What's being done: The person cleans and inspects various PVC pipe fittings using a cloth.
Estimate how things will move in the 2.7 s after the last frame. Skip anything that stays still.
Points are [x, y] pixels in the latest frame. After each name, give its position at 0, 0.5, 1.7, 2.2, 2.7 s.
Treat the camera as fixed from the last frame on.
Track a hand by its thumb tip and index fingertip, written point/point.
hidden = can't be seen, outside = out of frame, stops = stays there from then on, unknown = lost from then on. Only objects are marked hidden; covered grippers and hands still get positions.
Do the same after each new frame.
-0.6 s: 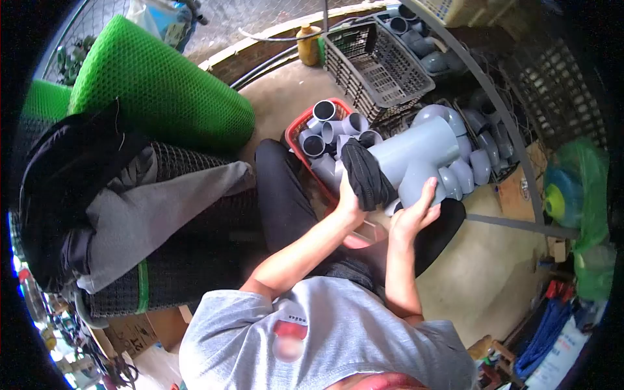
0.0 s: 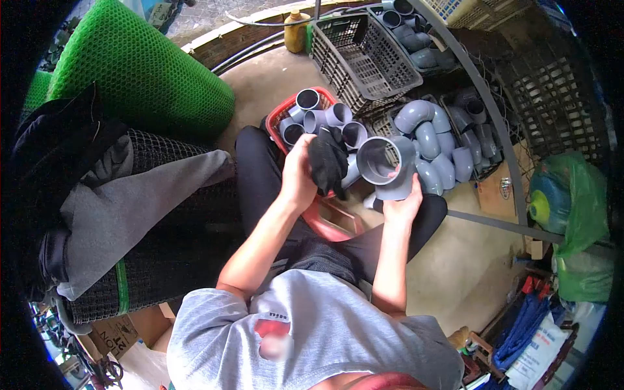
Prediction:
large gray PVC tee fitting: [389, 166] [385, 161] [379, 153] [319, 137] [362, 170]
black cloth: [329, 162] [339, 176] [348, 211] [329, 213] [312, 215]
left hand: [314, 146]/[323, 140] [374, 211]/[374, 177] [352, 183]/[355, 156] [282, 164]/[297, 143] [298, 155]/[323, 152]
right hand: [416, 174]/[405, 161] [415, 174]/[402, 163] [413, 191]/[403, 178] [483, 189]/[465, 205] [412, 205]/[410, 145]

